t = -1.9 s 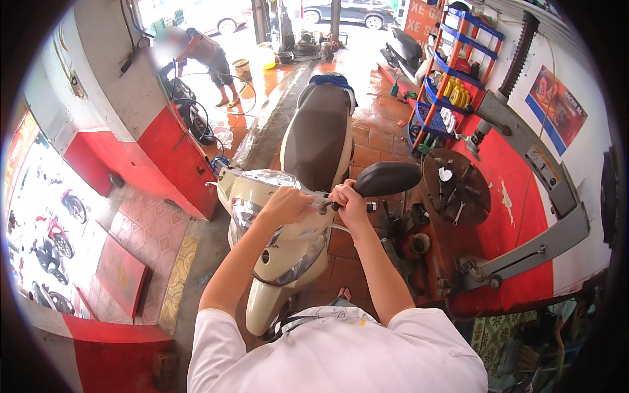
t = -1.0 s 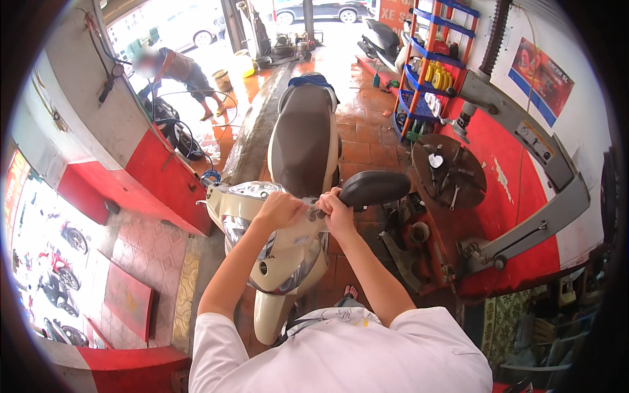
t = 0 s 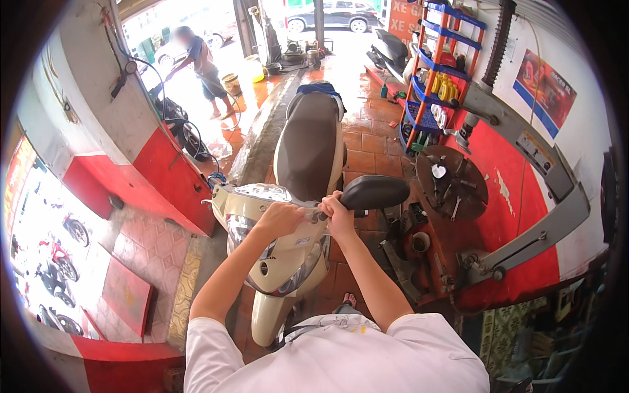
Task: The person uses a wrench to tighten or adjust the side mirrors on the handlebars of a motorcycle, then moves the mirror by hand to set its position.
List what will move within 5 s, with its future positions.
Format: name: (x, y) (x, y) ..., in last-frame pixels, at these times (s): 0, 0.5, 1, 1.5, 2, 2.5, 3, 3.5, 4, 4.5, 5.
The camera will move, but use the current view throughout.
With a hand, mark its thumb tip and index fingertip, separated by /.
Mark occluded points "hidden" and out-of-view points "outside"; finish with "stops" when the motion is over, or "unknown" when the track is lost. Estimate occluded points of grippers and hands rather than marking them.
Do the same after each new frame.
silver combination wrench: (307, 214) (306, 213) (304, 218) (296, 222) (301, 218) (282, 262) (285, 292) (283, 273) (287, 287) (333, 298) (404, 247)
left hand: (305, 220)/(296, 217) (304, 218)/(296, 215) (305, 222)/(296, 222) (308, 221)/(298, 223) (307, 220)/(297, 222) (274, 257)/(285, 274) (276, 297)/(298, 307) (275, 273)/(285, 290) (278, 269)/(282, 291) (331, 287)/(326, 304) (400, 252)/(391, 261)
right hand: (323, 199)/(337, 207) (322, 201)/(333, 210) (323, 199)/(336, 208) (324, 198)/(337, 208) (324, 197)/(335, 206) (306, 277)/(310, 261) (277, 297)/(280, 281) (292, 268)/(283, 258) (344, 286)/(316, 266) (340, 291)/(341, 277) (414, 249)/(416, 245)

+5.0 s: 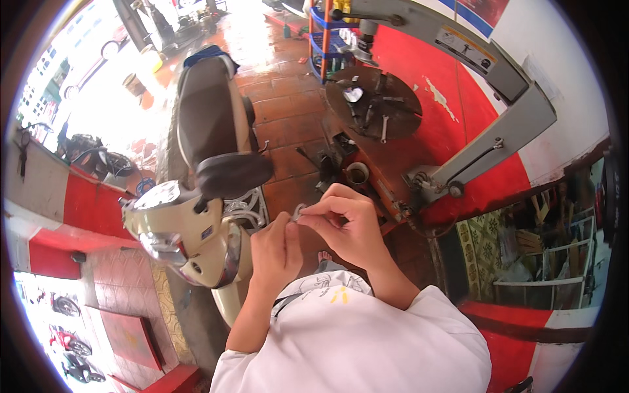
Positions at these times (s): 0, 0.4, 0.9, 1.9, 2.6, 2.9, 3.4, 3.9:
silver combination wrench: (295, 218) (332, 196) (333, 188) (315, 180) (306, 185) (320, 197) (311, 264) (236, 363)
black side mirror: (353, 96) (353, 96) (353, 96) (350, 95) (347, 98) (325, 123) (349, 169) (293, 329)
left hand: (293, 223)/(289, 235) (332, 194)/(327, 215) (329, 175)/(334, 195) (308, 167)/(317, 166) (301, 172)/(310, 174) (316, 184)/(322, 188) (309, 253)/(317, 257) (217, 356)/(228, 351)
right hand: (304, 220)/(305, 213) (379, 168)/(376, 168) (421, 169)/(433, 168) (348, 122)/(353, 118) (349, 112)/(353, 114) (348, 156)/(342, 157) (366, 212)/(361, 214) (292, 333)/(279, 342)

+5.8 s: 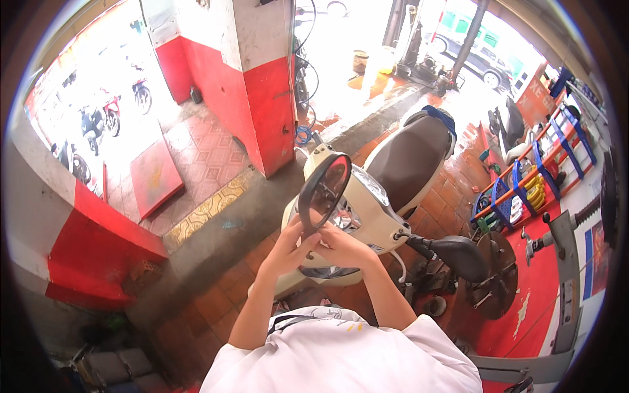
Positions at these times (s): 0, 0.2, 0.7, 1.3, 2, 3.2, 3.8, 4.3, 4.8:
silver combination wrench: hidden (298, 232) (330, 200) (334, 156) (337, 154) (335, 143) hidden hidden (335, 148)
black side mirror: (325, 191) (244, 171) (202, 158) (290, 95) (299, 98) (271, 148) (288, 155) (333, 139) (350, 121)
left hand: (315, 235)/(320, 223) (241, 208)/(256, 211) (211, 186)/(223, 186) (299, 113)/(300, 118) (306, 114)/(307, 118) (312, 141)/(308, 138) (318, 135)/(310, 142) (323, 136)/(315, 135) (334, 138)/(330, 142)
right hand: (308, 246)/(301, 235) (289, 238)/(292, 220) (331, 204)/(331, 195) (337, 159)/(337, 158) (337, 154)/(337, 153) (336, 144)/(338, 147) unknown

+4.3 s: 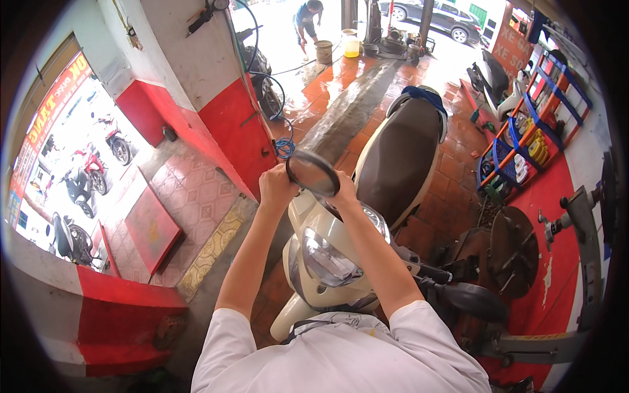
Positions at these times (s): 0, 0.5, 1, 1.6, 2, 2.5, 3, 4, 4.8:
silver combination wrench: hidden (319, 177) (319, 180) (314, 179) (310, 179) (313, 181) (315, 182) (316, 182) (300, 183)
black side mirror: (313, 173) (328, 143) (286, 123) (294, 186) (253, 139) (329, 163) (284, 199) (267, 207) (293, 126)
left hand: (301, 173)/(291, 174) (314, 168)/(311, 174) (280, 145)/(289, 155) (288, 183)/(288, 175) (276, 161)/(274, 157) (302, 174)/(299, 168) (291, 191)/(287, 181) (285, 187)/(282, 180) (292, 159)/(292, 162)
right hand: (320, 179)/(324, 179) (319, 177)/(323, 177) (320, 179)/(324, 179) (317, 180)/(321, 179) (312, 181)/(316, 181) (318, 184)/(320, 183) (319, 185)/(323, 184) (318, 184)/(322, 183) (308, 189)/(311, 185)

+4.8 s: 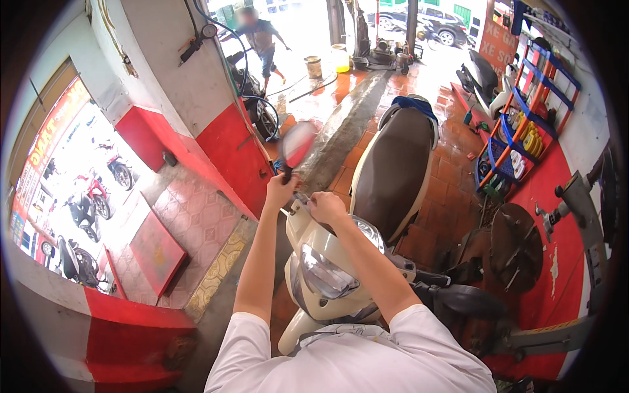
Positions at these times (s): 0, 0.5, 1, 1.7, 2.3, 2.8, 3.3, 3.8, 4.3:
silver combination wrench: (305, 199) (313, 201) (316, 203) (312, 202) (311, 200) (298, 210) (322, 199) (314, 199) (317, 201)
black side mirror: (297, 145) (244, 218) (245, 216) (259, 162) stops
left hand: (296, 176)/(296, 180) (278, 190)/(281, 199) (282, 182)/(281, 199) (288, 169)/(281, 179) (290, 169)/(284, 180) stops
right hand: (313, 204)/(316, 201) (317, 204)/(320, 202) (315, 209)/(314, 202) (314, 211)/(313, 209) (315, 207)/(311, 204) (290, 228)/(295, 221) (333, 201)/(322, 197) (321, 201)/(314, 199) (323, 200)/(315, 200)

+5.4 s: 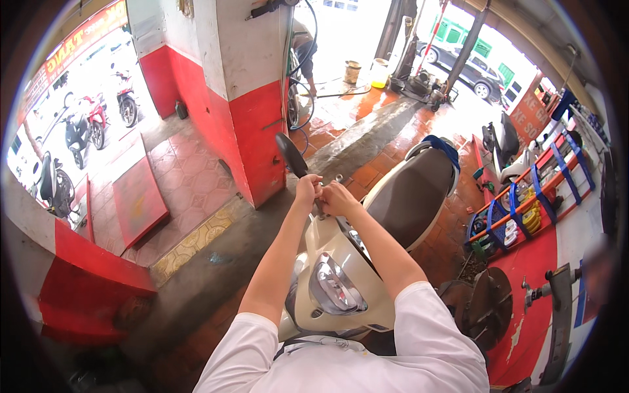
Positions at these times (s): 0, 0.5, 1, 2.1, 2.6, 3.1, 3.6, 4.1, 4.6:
silver combination wrench: (331, 190) (337, 206) (329, 214) (326, 202) (326, 200) (327, 205) (333, 200) (335, 195) (334, 192)
right hand: (325, 204)/(324, 199) (345, 210)/(339, 206) (334, 223)/(328, 217) (328, 201)/(335, 204) (327, 196)/(337, 199) (345, 178)/(351, 180) (343, 180)/(343, 185) (336, 180)/(337, 183) (331, 188)/(337, 183)

